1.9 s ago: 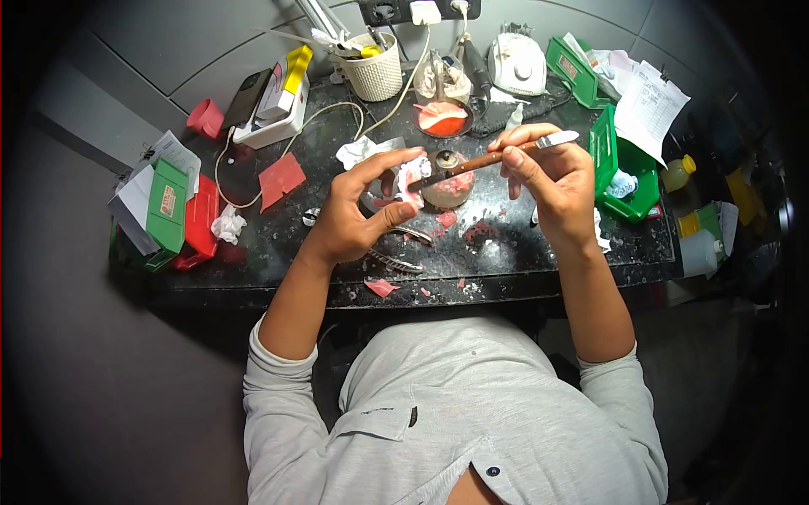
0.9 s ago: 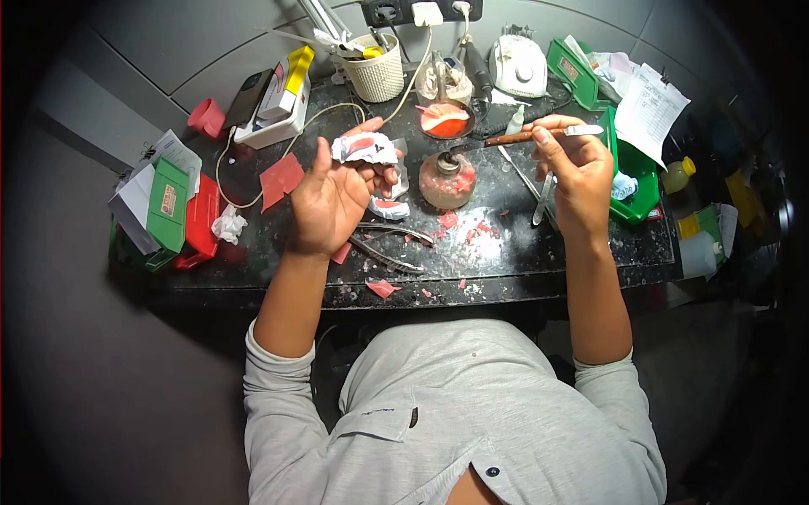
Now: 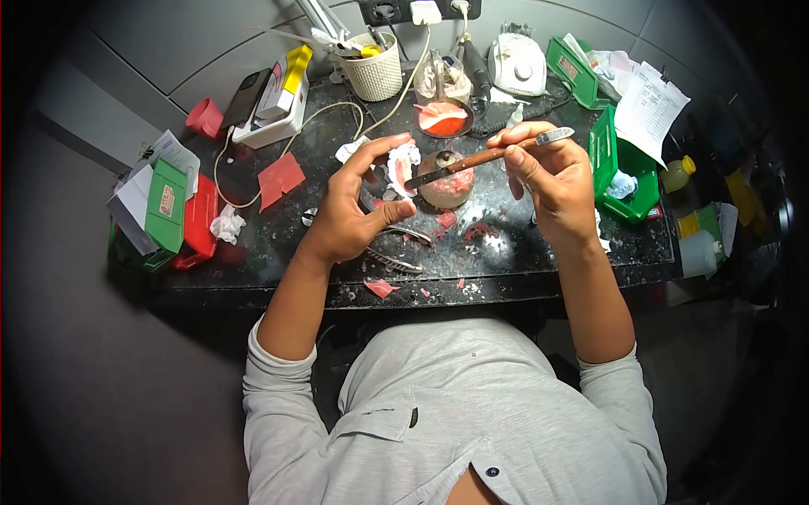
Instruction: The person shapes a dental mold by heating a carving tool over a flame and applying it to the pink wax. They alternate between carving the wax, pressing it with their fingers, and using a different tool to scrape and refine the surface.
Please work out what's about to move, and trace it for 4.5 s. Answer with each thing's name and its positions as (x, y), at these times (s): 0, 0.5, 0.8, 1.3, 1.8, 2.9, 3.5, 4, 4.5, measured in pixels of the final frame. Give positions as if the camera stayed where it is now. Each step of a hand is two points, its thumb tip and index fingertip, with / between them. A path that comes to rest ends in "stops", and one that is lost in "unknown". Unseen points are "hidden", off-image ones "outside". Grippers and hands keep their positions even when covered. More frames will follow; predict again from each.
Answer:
wooden-handled wax knife: (487, 157) (489, 158) (490, 158) (491, 157) (492, 157) (495, 152) (520, 135) (510, 144) (489, 164)
right hand: (510, 147)/(505, 138) (511, 148)/(505, 139) (509, 147)/(503, 139) (508, 147)/(502, 140) (506, 148)/(502, 139) (507, 146)/(503, 136) (527, 126)/(529, 122) (525, 137)/(524, 128) (497, 164)/(496, 147)

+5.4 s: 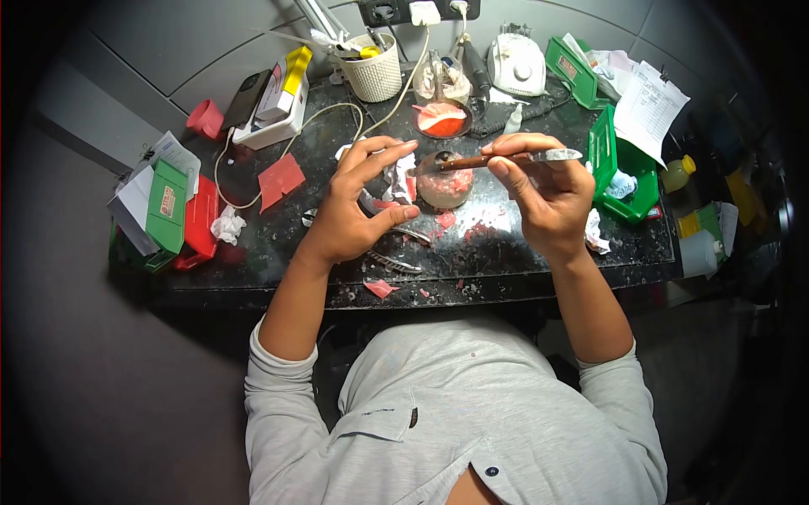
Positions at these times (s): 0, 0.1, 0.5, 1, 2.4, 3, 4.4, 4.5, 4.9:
wooden-handled wax knife: (490, 160) (490, 160) (492, 162) (494, 159) (493, 163) (491, 166) (529, 122) (529, 123) (536, 131)
left hand: (417, 214)/(416, 145) (416, 212)/(416, 144) (411, 210)/(413, 145) (409, 207)/(411, 145) (421, 221)/(415, 156) (423, 224)/(419, 162) (414, 209)/(409, 151) stops
right hand: (493, 162)/(496, 146) (495, 161)/(499, 144) (492, 163)/(499, 145) (494, 160)/(502, 145) (511, 151)/(509, 140) (505, 159)/(503, 145) (558, 125)/(556, 111) (555, 125)/(553, 112) (563, 129)/(561, 116)

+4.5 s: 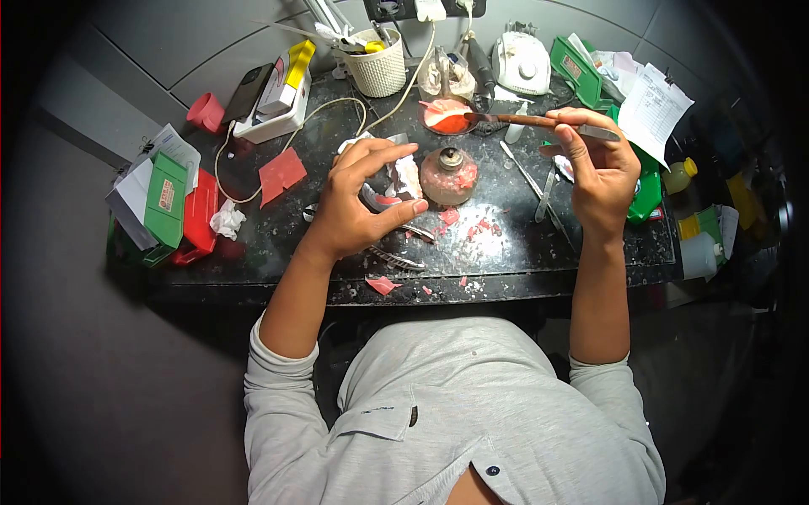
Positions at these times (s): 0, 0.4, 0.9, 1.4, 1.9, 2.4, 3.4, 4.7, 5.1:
wooden-handled wax knife: (536, 121) (544, 130) (525, 140) (505, 151) (504, 149) (503, 153) (513, 151) (499, 156) (495, 157)

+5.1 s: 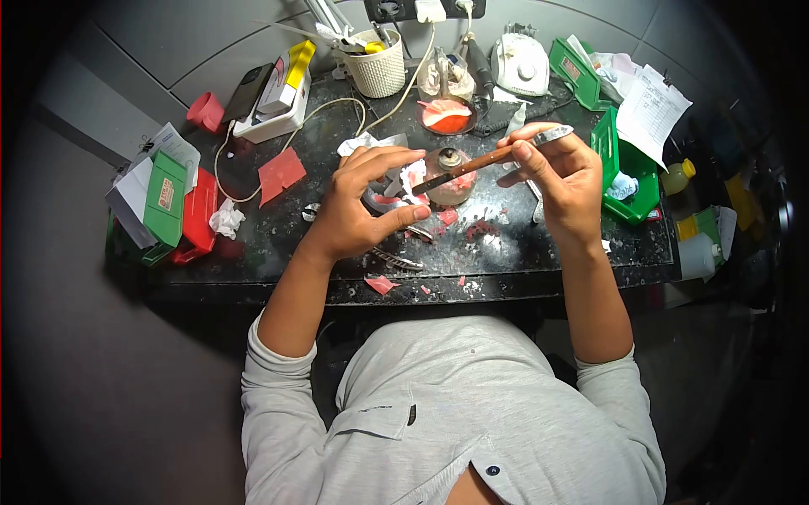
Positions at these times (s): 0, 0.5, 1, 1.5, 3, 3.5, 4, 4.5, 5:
white dental mold with pink wax: (412, 182) (411, 185) (410, 184) (408, 176) (415, 183) (412, 180) (358, 145) (346, 148) (346, 147)
wooden-handled wax knife: (493, 157) (494, 155) (495, 159) (498, 159) (498, 151) (500, 159) (522, 134) (522, 134) (531, 136)
left hand: (425, 213)/(421, 155) (425, 215)/(422, 158) (422, 213)/(421, 155) (420, 206)/(414, 146) (424, 218)/(422, 154) (422, 215)/(419, 154) (318, 124)/(377, 123) (309, 124)/(373, 128) (300, 121)/(368, 134)
right hand: (519, 142)/(513, 133) (517, 143)/(511, 135) (521, 146)/(515, 135) (528, 143)/(522, 132) (529, 134)/(522, 129) (532, 136)/(524, 130) (553, 120)/(547, 114) (554, 118)/(549, 116) (560, 118)/(553, 115)

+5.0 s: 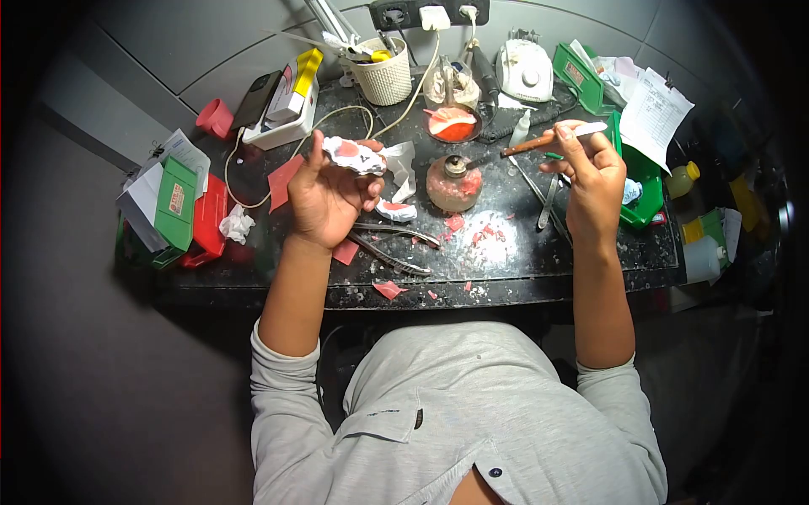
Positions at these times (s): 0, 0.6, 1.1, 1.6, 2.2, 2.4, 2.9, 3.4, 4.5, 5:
white dental mold with pink wax: (354, 155) (390, 170) (392, 170) (360, 164) (367, 168) (370, 175) (426, 258) stops
wooden-handled wax knife: (533, 143) (530, 158) (533, 161) (500, 213) stops
flat metal scalpel: (549, 203) (549, 203) (549, 203) (549, 203) (550, 210) (564, 184) (641, 173) (599, 195) (503, 296) (509, 303)
left hand: (309, 130)/(375, 142) (422, 195)/(390, 140) (420, 196)/(388, 141) (398, 171)/(355, 157) (396, 178)/(358, 146) (396, 184)/(372, 155) (450, 275)/(420, 224) (429, 272)/(414, 229) (441, 275)/(416, 230) (438, 273)/(409, 230)
right hand: (563, 124)/(556, 122) (550, 126)/(545, 127) (540, 131)/(538, 137) (543, 155)/(551, 158) (555, 171)/(554, 156) (584, 152)/(570, 137) (630, 179)/(598, 153) (597, 203)/(556, 206) (467, 289)/(467, 253) (468, 291)/(466, 266)

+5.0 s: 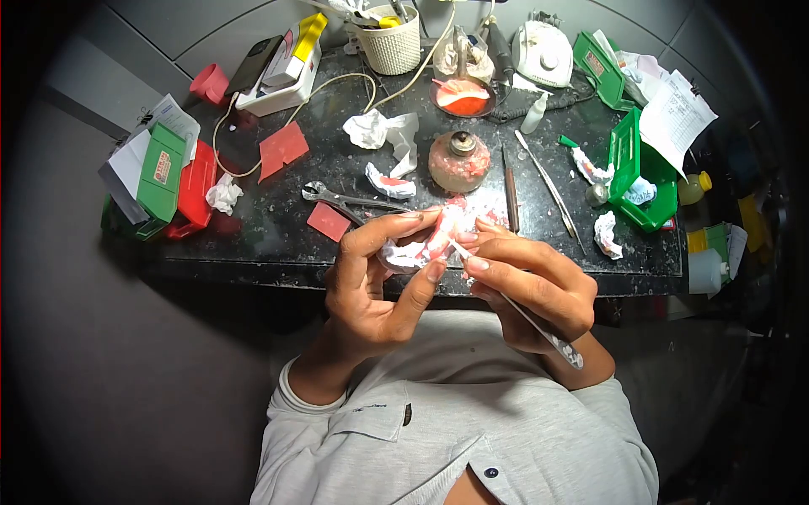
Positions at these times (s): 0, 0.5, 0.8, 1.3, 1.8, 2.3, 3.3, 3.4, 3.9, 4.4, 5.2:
white dental mold with pink wax: (427, 245) (424, 247) (423, 244) (417, 254) (412, 253) (410, 256) (421, 253) (421, 253) (409, 251) (408, 251) (404, 256)
flat metal scalpel: (518, 307) (510, 316) (510, 315) (516, 315) (512, 311) (515, 312) (537, 272) (540, 265) (508, 313) (499, 321) (500, 315)
left hand: (437, 261)/(408, 211) (433, 265)/(405, 211) (431, 264)/(405, 212) (431, 267)/(405, 208) (428, 262)/(403, 205) (418, 262)/(400, 202) (425, 263)/(400, 199) (425, 263)/(399, 199) (421, 262)/(391, 197) (422, 264)/(388, 207) (418, 264)/(386, 199)
right hand: (470, 285)/(471, 257) (462, 287)/(459, 264) (460, 285)/(455, 262) (459, 281)/(457, 262) (457, 280)/(456, 259) (460, 279)/(456, 263) (485, 246)/(482, 220) (491, 249)/(487, 211) (458, 280)/(451, 261) (448, 280)/(441, 262) (446, 283)/(443, 260)

